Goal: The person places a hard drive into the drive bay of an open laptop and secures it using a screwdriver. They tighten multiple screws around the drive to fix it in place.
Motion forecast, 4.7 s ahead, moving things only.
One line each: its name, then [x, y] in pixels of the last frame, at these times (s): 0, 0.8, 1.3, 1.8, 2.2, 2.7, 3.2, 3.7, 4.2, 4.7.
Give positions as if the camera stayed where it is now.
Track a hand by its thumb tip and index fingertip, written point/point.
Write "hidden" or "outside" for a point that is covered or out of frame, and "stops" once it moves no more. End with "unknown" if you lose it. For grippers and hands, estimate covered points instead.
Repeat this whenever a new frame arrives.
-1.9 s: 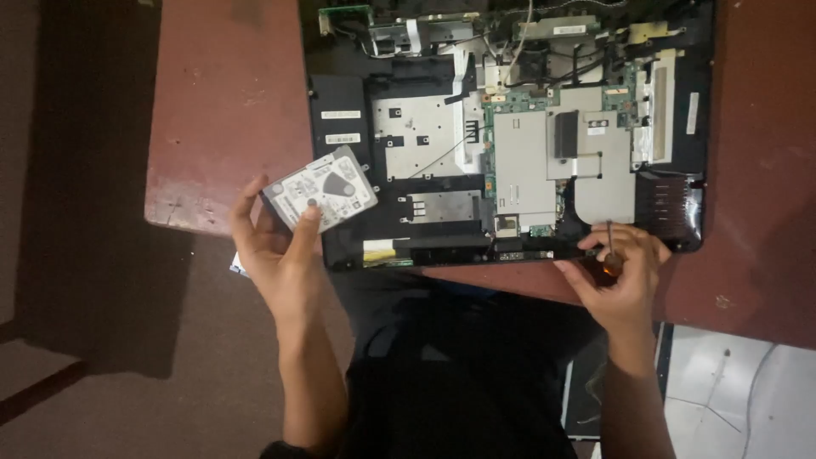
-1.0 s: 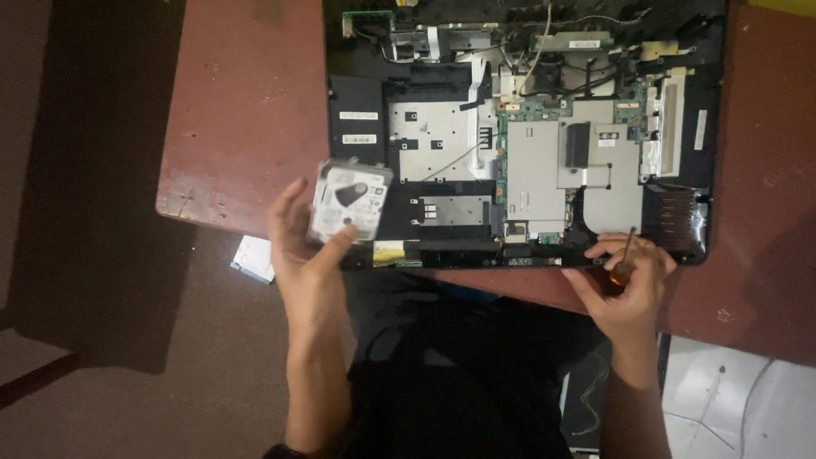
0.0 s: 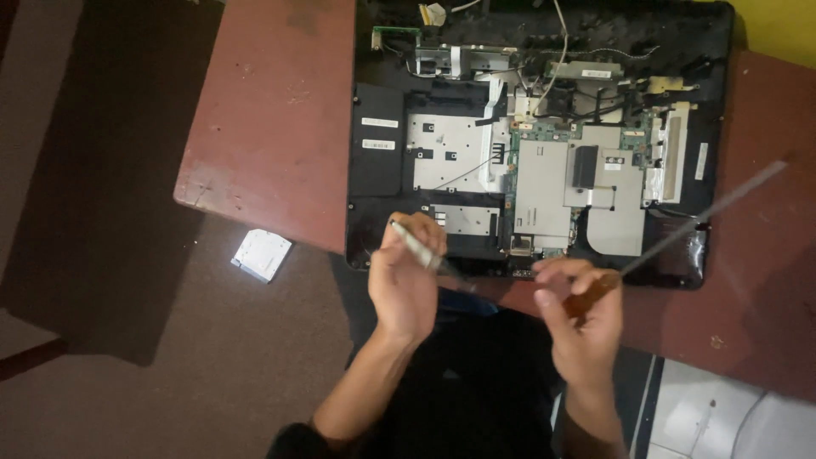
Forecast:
2.5-inch hard drive: [427, 254] [456, 270] [480, 264] [489, 244] [475, 211] [471, 224] [473, 227] stops
orange-handled screwdriver: [617, 278] [564, 231] [602, 237] [607, 208] [584, 176] [558, 180] [539, 178] [535, 179] [530, 179] [642, 193]
left hand: [407, 242]/[412, 247] [389, 238]/[429, 215] [444, 277]/[451, 291] [440, 251]/[423, 237] [453, 269]/[446, 246] [442, 248]/[449, 250] [442, 269]/[444, 228] [459, 292]/[448, 195] [459, 282]/[459, 205] [467, 272]/[457, 202]
right hand: [546, 291]/[568, 294] [504, 274]/[537, 262] [518, 271]/[563, 260] [528, 244]/[575, 238] [516, 209]/[556, 203] [507, 218]/[539, 209] [502, 223]/[527, 212] [506, 225]/[525, 216] [503, 228]/[525, 213] [589, 217]/[609, 221]

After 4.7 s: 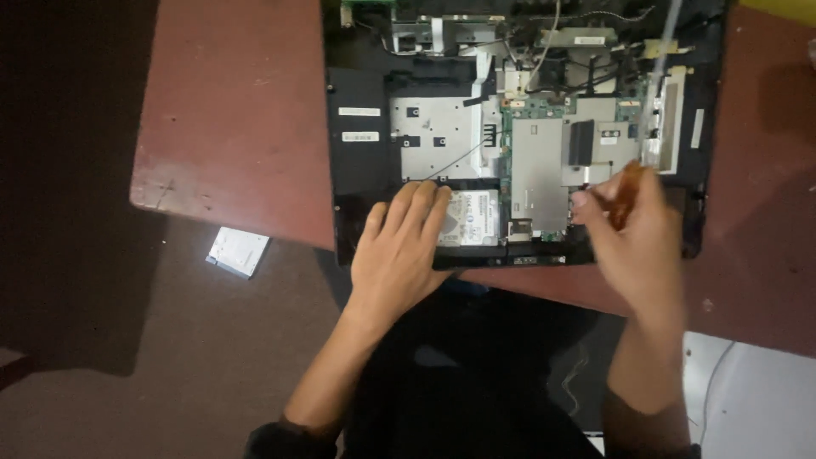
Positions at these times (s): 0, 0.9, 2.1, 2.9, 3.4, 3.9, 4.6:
orange-handled screwdriver: [635, 167] [507, 237] [481, 230] [477, 226] [605, 258] [677, 278] outside
left hand: [458, 262]/[443, 191] [466, 246]/[476, 233] [449, 245]/[462, 219] [414, 264]/[396, 224] [425, 261]/[390, 226] [575, 306]/[559, 265] [755, 279]/[786, 266]
right hand: [580, 196]/[601, 198] [497, 254]/[529, 255] [470, 240]/[473, 222] [459, 242]/[477, 234] [590, 269]/[581, 266] [667, 293]/[682, 272] outside

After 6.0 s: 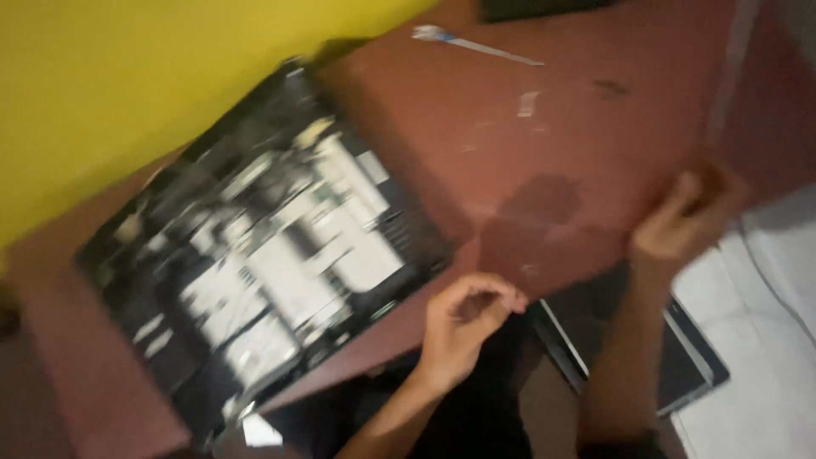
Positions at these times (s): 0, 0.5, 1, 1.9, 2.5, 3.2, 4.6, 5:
orange-handled screwdriver: [711, 150] [593, 198] [491, 240] [276, 303] [282, 296] [241, 325] [203, 341] [194, 347]
left hand: [511, 298]/[511, 295] [282, 385]/[281, 381] [178, 387]/[154, 402] [182, 393]/[159, 407] [181, 395]/[157, 411] [195, 379]/[174, 391] [229, 338]/[210, 339] [230, 338]/[212, 339]

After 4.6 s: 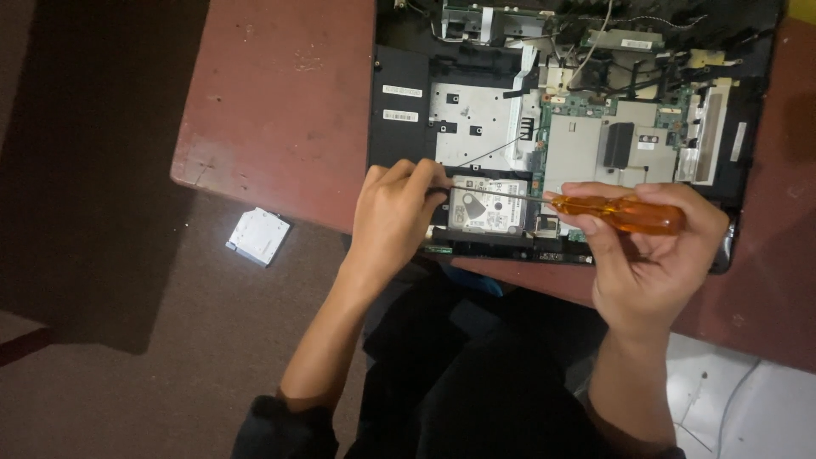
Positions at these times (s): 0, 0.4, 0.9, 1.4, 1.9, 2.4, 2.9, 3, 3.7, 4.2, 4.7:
orange-handled screwdriver: [561, 203] [553, 202] [554, 206] [564, 208] [570, 207] [575, 211] [566, 209] [566, 209] [561, 205] [559, 201] [553, 204]
right hand: [587, 210]/[641, 196] [578, 213]/[631, 196] [579, 214]/[632, 197] [586, 216]/[648, 198] [603, 216]/[662, 200] [609, 221]/[675, 206] [599, 217]/[657, 199] [598, 216]/[655, 197] [592, 210]/[651, 196] [584, 200]/[652, 196] [576, 213]/[646, 200]

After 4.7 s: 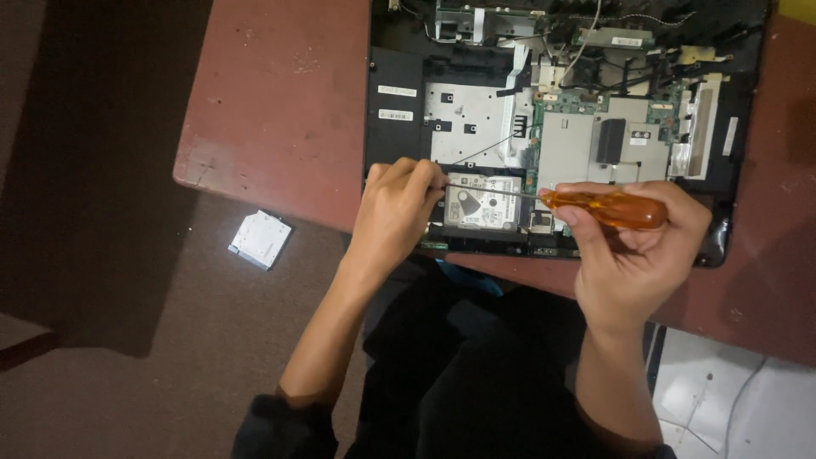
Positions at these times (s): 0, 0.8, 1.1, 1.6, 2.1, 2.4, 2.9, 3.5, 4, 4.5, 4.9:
orange-handled screwdriver: [548, 196] [549, 198] [548, 201] [544, 203] [543, 197] [528, 192] [544, 185] [537, 193] [531, 206] [538, 196] [525, 190]
left hand: [432, 186]/[433, 189] [425, 180]/[427, 189] [424, 181]/[427, 191] [419, 182]/[425, 191] [427, 199]/[413, 183] [427, 201]/[413, 180] [443, 222]/[403, 158] [443, 222]/[402, 155] [441, 226]/[408, 167] [533, 282]/[505, 207] [523, 276]/[509, 202]
right hand: [571, 205]/[639, 190] [569, 204]/[633, 191] [567, 208]/[628, 196] [559, 212]/[622, 196] [566, 203]/[632, 187] [539, 194]/[605, 175] [573, 184]/[635, 139] [596, 200]/[626, 169] [554, 203]/[620, 205] [568, 194]/[617, 184] [554, 201]/[592, 170]

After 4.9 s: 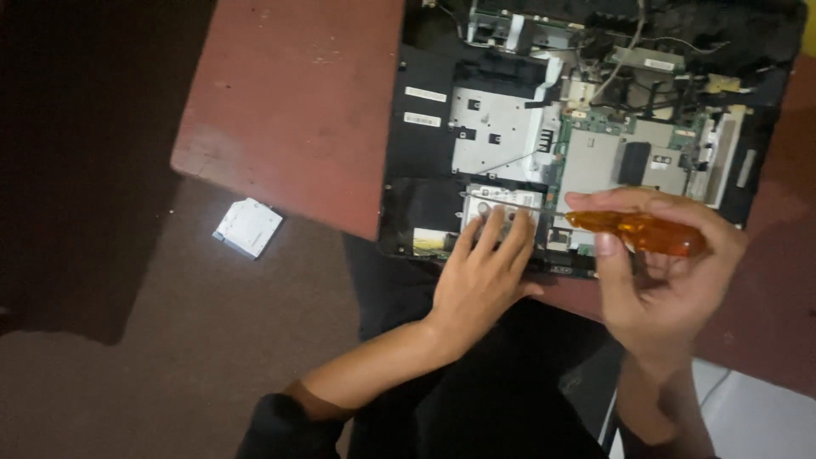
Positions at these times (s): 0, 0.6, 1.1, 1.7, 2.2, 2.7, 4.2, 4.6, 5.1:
orange-handled screwdriver: [574, 218] [574, 225] [593, 191] [537, 265] [598, 199] [592, 230] [577, 230] [592, 261] [592, 224]
left hand: [535, 292]/[531, 218] [531, 286]/[530, 218] [530, 287]/[529, 218] [527, 274]/[531, 221] [527, 282]/[530, 221] [528, 282]/[529, 222] [530, 284]/[531, 219] [526, 271]/[530, 218] [450, 208]/[450, 191]
right hand: [602, 231]/[654, 206] [604, 237]/[677, 219] [629, 164]/[694, 166] [552, 279]/[607, 271] [639, 199]/[680, 171] [619, 215]/[710, 214] [618, 229]/[682, 217] [632, 267]/[604, 245] [627, 232]/[677, 218]

